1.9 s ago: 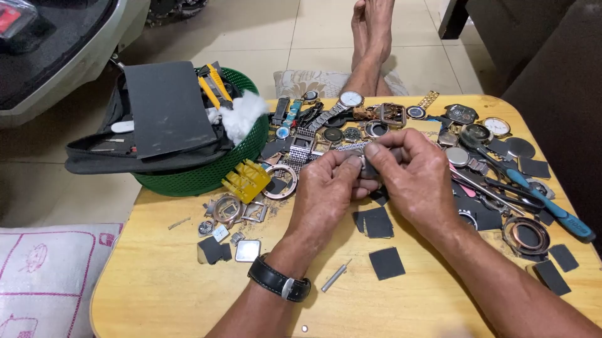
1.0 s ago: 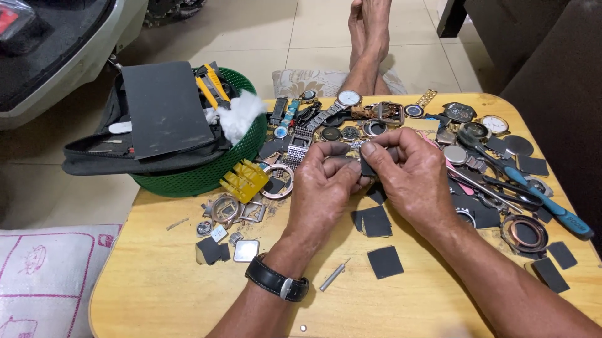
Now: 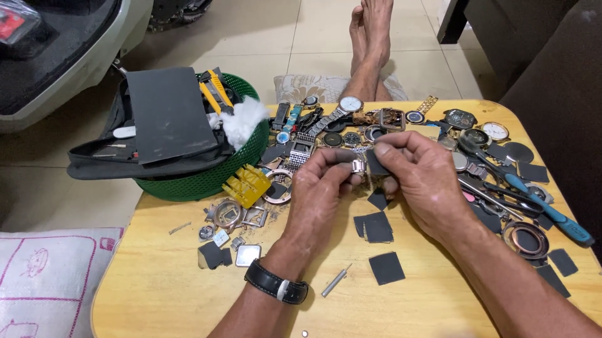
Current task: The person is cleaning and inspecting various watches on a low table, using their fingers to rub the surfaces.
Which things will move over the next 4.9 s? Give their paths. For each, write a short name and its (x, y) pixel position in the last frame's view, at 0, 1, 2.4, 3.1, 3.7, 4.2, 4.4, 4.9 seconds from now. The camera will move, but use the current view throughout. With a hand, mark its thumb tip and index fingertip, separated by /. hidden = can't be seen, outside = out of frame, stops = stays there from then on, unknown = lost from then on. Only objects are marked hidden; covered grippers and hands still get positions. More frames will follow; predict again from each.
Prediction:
small dark sandpaper piece: (376, 163) (366, 168) (368, 163) (370, 164) (384, 158) (362, 173) (375, 163) (365, 168)
left hand: (348, 169)/(355, 156) (352, 165)/(344, 149) (356, 170)/(344, 152) (362, 172)/(350, 153) (343, 164)/(342, 148) (356, 167)/(348, 150) (347, 169)/(351, 156) (358, 168)/(355, 155)
right hand: (380, 146)/(379, 141) (369, 155)/(372, 147) (377, 149)/(372, 145) (378, 150)/(374, 146) (387, 142)/(379, 134) (361, 159)/(366, 147) (378, 146)/(376, 140) (366, 153)/(368, 146)

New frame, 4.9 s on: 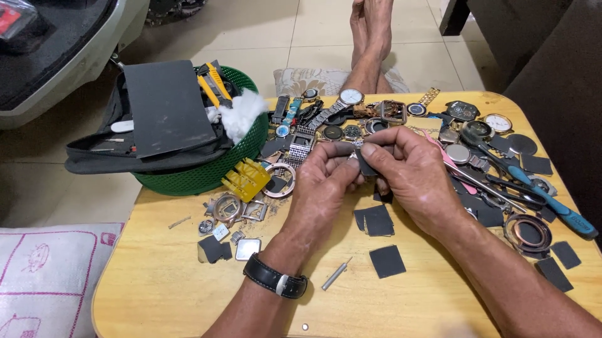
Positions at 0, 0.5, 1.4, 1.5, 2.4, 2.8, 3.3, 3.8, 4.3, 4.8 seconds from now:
silver metal watch band with clasp: (355, 159) (363, 166) (361, 162) (367, 165) (359, 163) (352, 162) (351, 161) (356, 160) stops
left hand: (359, 162)/(356, 149) (358, 171)/(348, 145) (354, 166)/(343, 140) (361, 170)/(349, 140) (355, 169)/(347, 145) (350, 163)/(340, 140) (350, 165)/(340, 141) (354, 164)/(343, 143) stops
right hand: (368, 148)/(369, 141) (374, 149)/(377, 138) (375, 152)/(380, 139) (378, 145)/(385, 131) (371, 148)/(379, 137) (362, 154)/(369, 143) (362, 157)/(363, 148) (368, 154)/(367, 146) stops

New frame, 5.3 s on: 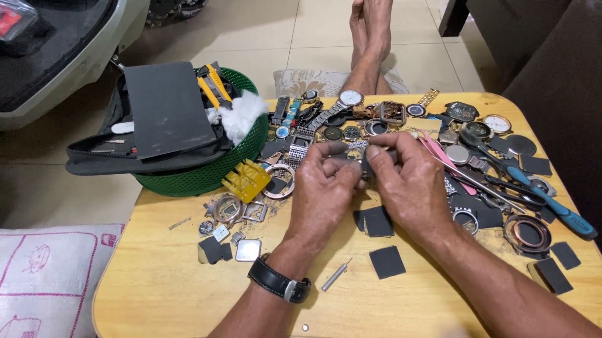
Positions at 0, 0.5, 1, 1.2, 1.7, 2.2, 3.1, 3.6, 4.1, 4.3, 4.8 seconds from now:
small dark sandpaper piece: (367, 161) (371, 161) (362, 164) (362, 164) (378, 151) (360, 166) (361, 163) (364, 160) (366, 159) (366, 162) (365, 157)
silver metal watch band with clasp: (359, 165) (357, 162) (353, 160) (353, 160) (353, 156) (349, 160) (351, 160) (355, 159) stops
right hand: (375, 150)/(373, 143) (376, 147)/(370, 137) (362, 160)/(360, 145) (362, 160)/(358, 147) (384, 146)/(382, 129) (362, 160)/(359, 147) (363, 155)/(360, 143) (367, 151)/(364, 140) stops

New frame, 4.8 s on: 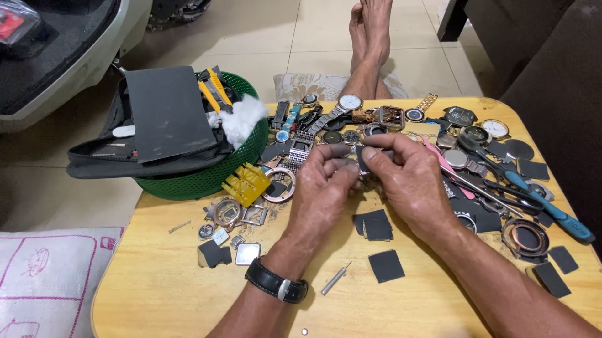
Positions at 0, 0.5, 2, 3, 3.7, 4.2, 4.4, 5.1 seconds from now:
left hand: (357, 171)/(349, 150) (363, 166)/(353, 152) (347, 165)/(358, 164) (353, 169)/(365, 170) (349, 167)/(359, 169) stops
right hand: (365, 154)/(362, 141) (367, 155)/(365, 145) (374, 152)/(370, 142) (379, 145)/(378, 136) (363, 155)/(352, 143) (373, 151)/(369, 139) (370, 150)/(367, 139) (373, 151)/(372, 142)

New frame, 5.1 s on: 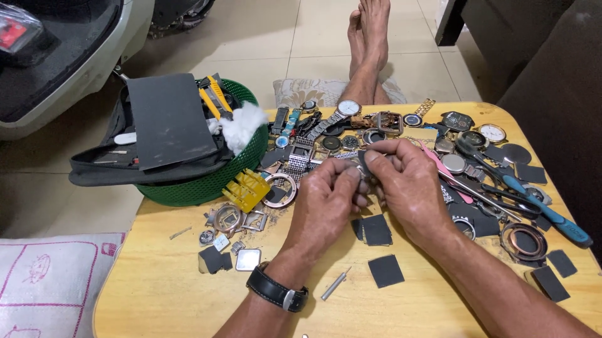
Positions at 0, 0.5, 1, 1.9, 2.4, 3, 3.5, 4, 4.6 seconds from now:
right hand: (373, 157)/(372, 149) (381, 152)/(380, 149) (362, 164)/(367, 157) (370, 158)/(369, 154) (364, 161)/(364, 155) (376, 158)/(375, 151) stops

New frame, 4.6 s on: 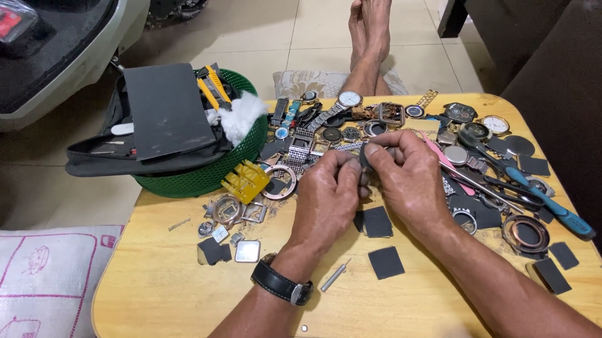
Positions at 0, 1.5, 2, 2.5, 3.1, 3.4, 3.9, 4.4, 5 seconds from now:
small dark sandpaper piece: (365, 157) (364, 162) (375, 150) (377, 150) (364, 164) (365, 160) (367, 157) (367, 156) (361, 165)
right hand: (375, 148)/(376, 141) (369, 151)/(362, 145) (383, 148)/(379, 127) (384, 147)/(379, 138) (366, 152)/(365, 143) (369, 150)/(369, 141) (370, 147)/(373, 139) (371, 146)/(375, 139) (362, 153)/(369, 145)

